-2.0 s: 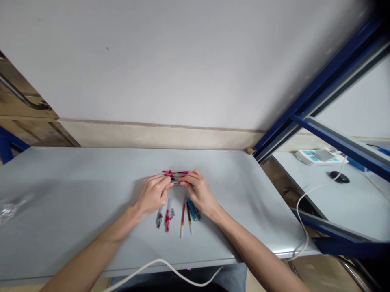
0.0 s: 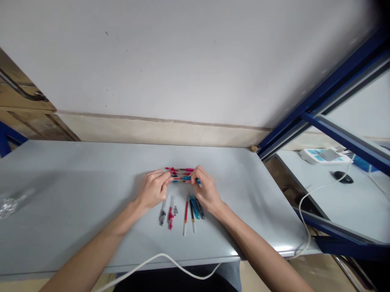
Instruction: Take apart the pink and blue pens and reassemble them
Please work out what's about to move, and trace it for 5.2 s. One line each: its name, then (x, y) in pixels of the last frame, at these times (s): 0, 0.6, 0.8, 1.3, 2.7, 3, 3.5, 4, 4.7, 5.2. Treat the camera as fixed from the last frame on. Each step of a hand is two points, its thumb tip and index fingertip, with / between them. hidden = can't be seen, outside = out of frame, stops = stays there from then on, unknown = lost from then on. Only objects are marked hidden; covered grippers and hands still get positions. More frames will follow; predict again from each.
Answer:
blue pen with clear barrel: (172, 178) (177, 174) (177, 172) (176, 174) (165, 174) (165, 174) (166, 175) (169, 180) stops
blue pen cap: (198, 182) (192, 177) hidden hidden (191, 190) (188, 198) (202, 185) (203, 208) stops
red ink refill: hidden hidden hidden hidden (179, 172) (178, 171) (179, 171) (182, 177) (197, 170) (185, 213)
left hand: (170, 178)/(168, 186) (170, 177)/(181, 176) (166, 179)/(183, 172) (176, 178)/(175, 182) (168, 173)/(170, 179) (167, 174)/(170, 179) (168, 174)/(169, 180) (174, 178)/(175, 184) (176, 178)/(178, 177) (175, 178)/(174, 180)
right hand: (194, 179)/(188, 182) (197, 177)/(187, 177) (192, 177)/(183, 176) (187, 177)/(182, 178) (181, 192)/(179, 195) (180, 201)/(176, 206) (194, 185)/(191, 187) (200, 192)/(199, 193) (204, 161)/(202, 166) (184, 190)/(191, 199)

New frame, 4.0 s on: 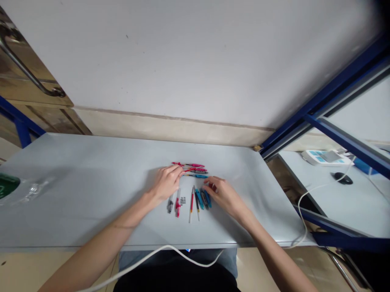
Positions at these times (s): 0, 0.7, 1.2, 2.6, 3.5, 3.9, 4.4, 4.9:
blue pen with clear barrel: (178, 172) (179, 172) (180, 174) (171, 200) stops
red ink refill: (190, 170) (205, 164) (193, 202) stops
blue pen with clear barrel: (193, 176) (193, 176) (193, 176) (191, 172) (188, 172) (189, 168) (189, 167) (171, 164)
blue pen cap: (202, 177) (202, 177) (202, 177) (195, 175) (195, 173) (198, 171) (203, 169) (208, 167)
left hand: (181, 171)/(183, 177) (183, 171)/(185, 171) (182, 172)/(181, 174) (184, 173)/(183, 177) (177, 174)/(180, 179) (185, 172)/(181, 176) (182, 172)/(188, 172) (173, 163)/(173, 169)
right hand: (205, 185)/(204, 186) (211, 156)/(208, 161) (191, 183)/(197, 191) (195, 170)/(196, 180) (191, 174)/(188, 173) (202, 173)/(192, 173) (193, 172)/(186, 171) (205, 164)/(201, 168)

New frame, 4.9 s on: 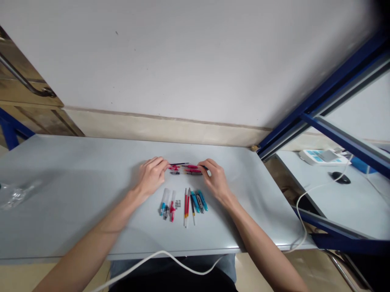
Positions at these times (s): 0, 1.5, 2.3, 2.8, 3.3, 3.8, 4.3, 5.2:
blue pen with clear barrel: (163, 165) (167, 169) (168, 169) (170, 170) (175, 175) (172, 177) (162, 185) (158, 207)
blue pen cap: (204, 168) (193, 195) (205, 182) (203, 201) stops
black ink refill: (179, 164) (182, 168) (183, 166) (184, 165) (190, 170) (193, 198) (189, 203) (189, 203)
left hand: (167, 165)/(167, 171) (169, 168)/(171, 174) (171, 168)/(171, 174) (174, 169)/(174, 175) (180, 175)/(183, 176) (176, 173)/(180, 171) (169, 177)/(169, 179) (178, 168)/(181, 169)
right hand: (200, 165)/(196, 169) (181, 200)/(181, 204) (205, 182)/(203, 185) (196, 176)/(194, 173) (201, 165)/(198, 167) (188, 179)/(194, 189) (191, 184)/(195, 190) (194, 167)/(191, 171)

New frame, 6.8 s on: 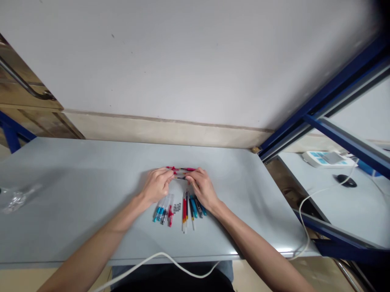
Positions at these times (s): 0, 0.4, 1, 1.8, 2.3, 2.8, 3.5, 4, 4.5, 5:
black pen with clear barrel: (179, 177) (179, 174) (180, 176) (169, 173) (162, 170) (163, 170) (164, 171) (165, 170) (167, 172) (171, 177)
black pen cap: (188, 178) hidden hidden hidden hidden hidden (192, 199) (206, 180) (210, 198) (208, 201)
left hand: (170, 176)/(170, 183) (176, 174)/(173, 179) (178, 178)/(178, 180) (169, 172)/(170, 177) (163, 169)/(165, 176) (164, 169)/(164, 176) (165, 170)/(167, 177) (166, 170)/(167, 177) (169, 171)/(170, 177) (175, 176)/(176, 180)
right hand: (187, 177)/(184, 179) (198, 178)/(184, 173) (186, 179)/(180, 178) (194, 173)/(190, 176) (190, 179)/(195, 190) (184, 191)/(179, 193) (182, 200)/(180, 206) (201, 179)/(198, 183) (204, 187)/(205, 191) (195, 177)/(191, 174)

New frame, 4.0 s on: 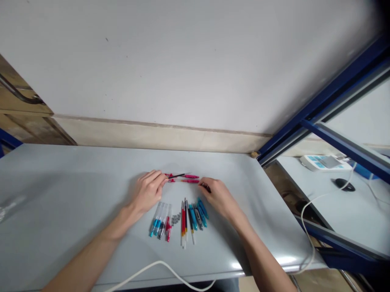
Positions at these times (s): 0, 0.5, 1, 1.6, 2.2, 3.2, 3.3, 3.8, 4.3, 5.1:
black pen with clear barrel: (163, 178) (164, 181) (168, 186) (167, 188) (164, 187) (149, 220) stops
black pen cap: (206, 187) (210, 207) (208, 212) stops
black ink refill: (177, 176) (179, 177) (183, 180) (197, 198) (186, 221) stops
left hand: (164, 179)/(165, 185) (167, 180)/(168, 186) (173, 184)/(174, 189) (174, 184)/(179, 179) (171, 181)/(173, 178) (177, 182)/(179, 177) (180, 182)/(184, 177) (165, 180)/(172, 182) (166, 183)/(174, 184) (169, 185)/(174, 187)
right hand: (200, 187)/(198, 191) (203, 195)/(204, 200) (194, 185)/(190, 182) (197, 179)/(198, 196) (187, 199)/(197, 211) (196, 179)/(192, 180) (196, 178)/(193, 180) (186, 179)/(183, 183) (187, 181)/(184, 179) (185, 184)/(181, 182)

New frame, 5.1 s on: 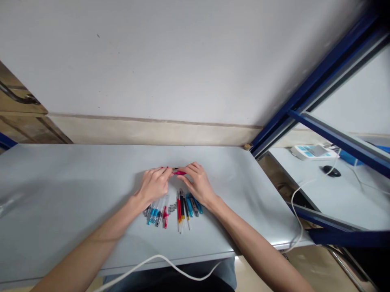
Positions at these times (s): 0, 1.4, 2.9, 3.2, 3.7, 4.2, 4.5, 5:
pink pen with clear barrel: (174, 173) (162, 170) (162, 170) (161, 170) (161, 170) (164, 170) (169, 175) (163, 171)
pink pen cap: (182, 173) (193, 175) (183, 195) (183, 196) (200, 176) (207, 197) stops
red ink refill: hidden (173, 169) (173, 169) (172, 169) (173, 168) (176, 167) (181, 172) (191, 179)
left hand: (165, 176)/(170, 178) (158, 169)/(166, 171) (157, 171)/(166, 172) (158, 170)/(166, 172) (162, 170)/(166, 174) (165, 171)/(169, 174) (172, 175)/(177, 178) (169, 170)/(171, 166)
right hand: (180, 174)/(177, 173) (188, 172)/(187, 178) (177, 199)/(176, 204) (176, 201)/(175, 206) (198, 175)/(196, 179) (201, 180)/(208, 187) (187, 177)/(181, 170) (193, 165)/(191, 177)

